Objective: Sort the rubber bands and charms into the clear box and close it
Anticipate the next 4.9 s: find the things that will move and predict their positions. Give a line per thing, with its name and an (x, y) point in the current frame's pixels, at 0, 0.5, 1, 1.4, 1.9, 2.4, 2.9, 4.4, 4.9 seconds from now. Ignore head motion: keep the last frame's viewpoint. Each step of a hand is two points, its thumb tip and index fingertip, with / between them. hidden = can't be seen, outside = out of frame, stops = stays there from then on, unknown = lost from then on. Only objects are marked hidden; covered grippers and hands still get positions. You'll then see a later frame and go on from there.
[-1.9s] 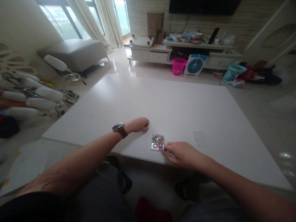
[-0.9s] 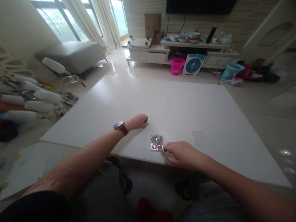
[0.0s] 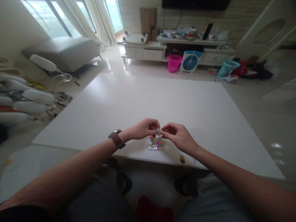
clear plastic lid: (198, 134) (198, 134) (198, 134) (198, 134) (198, 134) (198, 133) (198, 132) (157, 141) (159, 141)
left hand: (160, 133)/(159, 132) (150, 140)/(154, 141) (153, 143)/(153, 145) (152, 143)/(154, 145) (147, 136)/(149, 139) (150, 151)/(154, 137) (154, 149)/(157, 137) stops
right hand: (160, 133)/(160, 132) (163, 133)/(162, 133) (164, 138)/(161, 138) (163, 140)/(161, 140) (161, 154)/(155, 149) (188, 136)/(181, 127) (204, 139)/(193, 129) (163, 148)/(158, 136) (165, 148)/(159, 135)

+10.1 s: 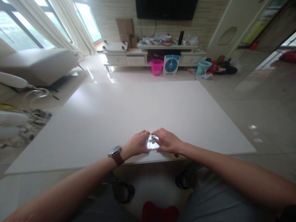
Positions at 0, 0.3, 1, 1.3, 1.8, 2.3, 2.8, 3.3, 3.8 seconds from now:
clear box of colorful bands and charms: (153, 143) (153, 143) (153, 143) (153, 144) (153, 143) (153, 142) (154, 143) (154, 143) (156, 137)
clear plastic lid: (153, 141) (153, 141) (153, 141) (153, 142) (154, 141) (164, 126) (159, 129) (150, 136) (141, 136)
left hand: (149, 148)/(149, 140) (150, 149)/(149, 139) (150, 148)/(149, 139) (149, 149)/(149, 139) (150, 149)/(149, 139) (150, 150)/(152, 128) (152, 151)/(152, 127) (153, 144)/(153, 127) (142, 145)/(142, 128)
right hand: (157, 147)/(152, 137) (157, 147)/(152, 137) (158, 147)/(152, 137) (158, 147)/(152, 136) (157, 148)/(151, 136) (167, 131)/(164, 125) (161, 124)/(164, 129) (154, 135)/(155, 135) (160, 143)/(154, 130)

